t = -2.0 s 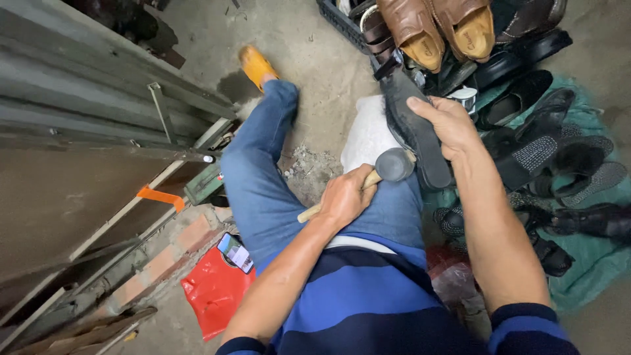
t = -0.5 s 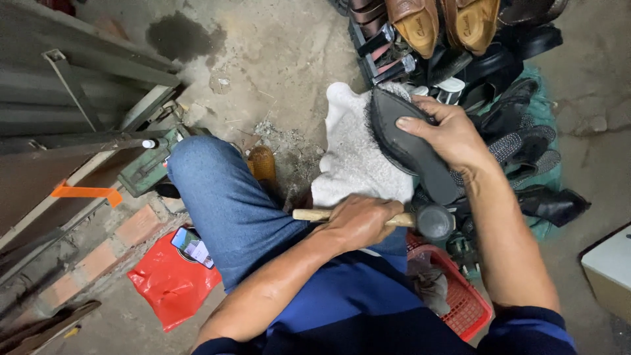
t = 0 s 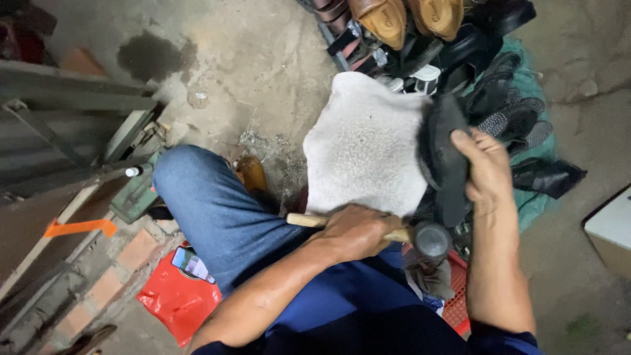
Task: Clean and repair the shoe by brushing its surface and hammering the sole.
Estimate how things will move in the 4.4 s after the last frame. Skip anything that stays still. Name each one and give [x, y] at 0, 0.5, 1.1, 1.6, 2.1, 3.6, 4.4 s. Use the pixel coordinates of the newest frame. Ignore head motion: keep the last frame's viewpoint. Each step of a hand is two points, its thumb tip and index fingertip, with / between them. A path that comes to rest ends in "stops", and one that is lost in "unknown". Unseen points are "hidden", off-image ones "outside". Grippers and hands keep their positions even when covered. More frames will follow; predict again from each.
rubber mallet with wooden handle: [419, 239] [313, 153] [321, 150] [327, 145] [321, 139] [317, 144] [324, 151]
black pointed flat shoe: [446, 158] [395, 104] [392, 95] [392, 132] [381, 140] [349, 132] [338, 124]
left hand: [389, 236]/[393, 230] [307, 178]/[296, 196] [317, 171]/[312, 149] [320, 168]/[312, 146] [316, 162]/[309, 140] [313, 170]/[310, 146] [316, 171]/[316, 152]
right hand: [455, 134]/[455, 135] [418, 78]/[426, 71] [411, 81]/[420, 76] [407, 131]/[414, 127] [419, 142]/[427, 130] [373, 168]/[369, 187] [342, 125]/[358, 113]

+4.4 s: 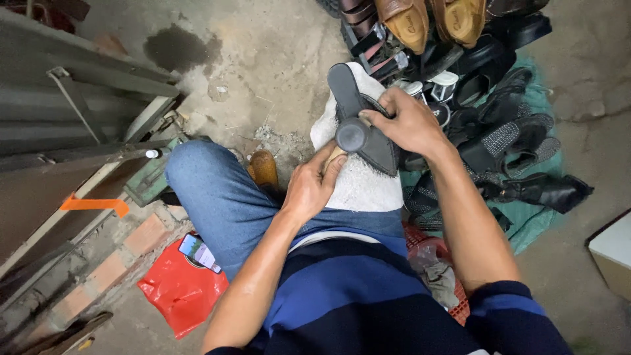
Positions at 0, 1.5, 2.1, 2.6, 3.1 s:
rubber mallet with wooden handle: [350, 138] [360, 156] [359, 144] [315, 149] [221, 181]
black pointed flat shoe: [363, 116] [407, 100] [409, 107] [412, 108] [420, 138]
left hand: [341, 157]/[341, 139] [349, 177]/[347, 152] [346, 168]/[344, 144] [299, 178]/[305, 156] [222, 195]/[224, 193]
right hand: [367, 117]/[382, 107] [426, 79]/[423, 84] [419, 75]/[420, 62] [435, 79]/[419, 68] [448, 107]/[434, 94]

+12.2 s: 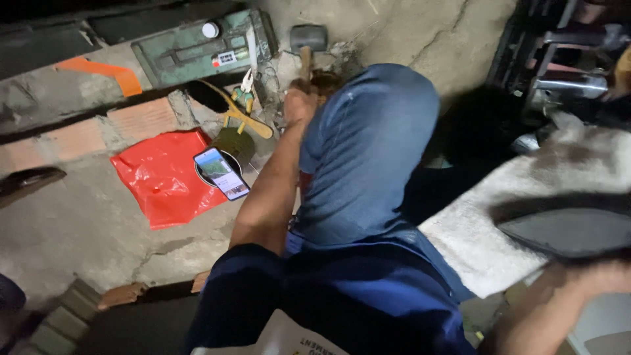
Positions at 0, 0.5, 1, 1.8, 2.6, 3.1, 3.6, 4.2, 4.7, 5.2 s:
rubber mallet with wooden handle: [308, 45] [357, 25] [506, 201] [523, 227] [553, 177] [590, 185] [601, 180] [604, 179] [595, 179] [585, 184]
black pointed flat shoe: hidden outside [538, 203] [570, 230] [529, 224] [543, 229] [563, 221] [564, 192] [594, 211] [584, 153]
left hand: [316, 90]/[306, 97] [338, 144]/[332, 127] [477, 232]/[454, 241] [507, 258]/[493, 255] [512, 204]/[528, 185] [563, 204]/[568, 188] [581, 203]/[571, 174] [581, 201]/[574, 173] [560, 199]/[580, 175] [565, 206]/[565, 175]

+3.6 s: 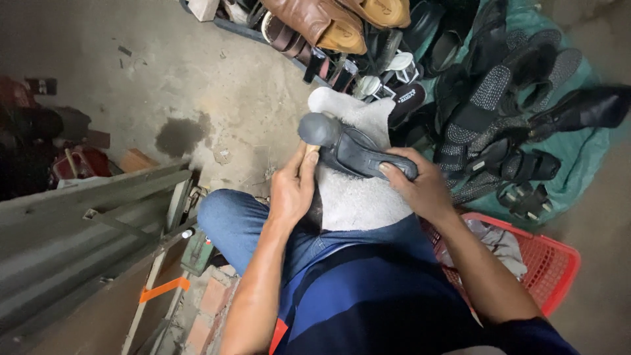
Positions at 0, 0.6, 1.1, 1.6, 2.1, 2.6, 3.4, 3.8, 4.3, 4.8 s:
rubber mallet with wooden handle: [317, 134] [316, 133] [318, 136] [321, 141] [337, 150] [349, 165] [331, 170] [338, 164] [296, 154] [316, 146]
black pointed flat shoe: [363, 156] [347, 143] [345, 144] [301, 133] [301, 137] [306, 137] [347, 132] [359, 137] [369, 152] [377, 160]
left hand: [313, 156]/[310, 145] [310, 156]/[308, 144] [312, 162]/[309, 143] [318, 162]/[311, 147] [325, 176]/[332, 174] [338, 190]/[332, 165] [320, 193]/[328, 203] [332, 187]/[326, 165] [299, 181]/[311, 182] [313, 170]/[308, 153]
right hand: [382, 167]/[386, 152] [366, 152]/[368, 138] [359, 169]/[370, 139] [338, 160]/[347, 131] [337, 160]/[340, 126] [340, 155]/[338, 130] [371, 175]/[387, 145] [378, 170]/[388, 145] [387, 176]/[393, 148] [396, 180]/[398, 151]

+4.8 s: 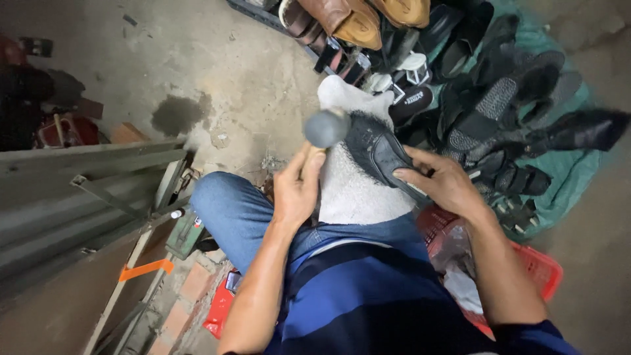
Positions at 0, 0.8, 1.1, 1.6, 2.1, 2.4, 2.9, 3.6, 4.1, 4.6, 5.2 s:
rubber mallet with wooden handle: [324, 132] [320, 128] [323, 130] [295, 113] [311, 137] [308, 132] [313, 137] [333, 159] [343, 160] [332, 148] [315, 129]
black pointed flat shoe: [383, 155] [387, 158] [388, 159] [374, 142] [366, 162] [372, 154] [360, 132] [355, 126] [352, 127] [359, 134] [368, 154]
left hand: [320, 156]/[315, 138] [314, 149]/[310, 134] [316, 155]/[312, 139] [289, 142]/[288, 119] [308, 160]/[312, 150] [306, 161]/[299, 140] [312, 164]/[311, 149] [323, 185]/[322, 167] [334, 185]/[328, 167] [326, 170]/[327, 153] [311, 152]/[313, 141]
right hand: [400, 176]/[404, 148] [415, 187]/[411, 165] [416, 189]/[412, 170] [409, 177]/[405, 150] [390, 197]/[391, 163] [386, 188]/[407, 151] [367, 163]/[387, 130] [380, 162]/[382, 144] [376, 163]/[382, 144] [383, 174]/[389, 151] [403, 190]/[406, 165]

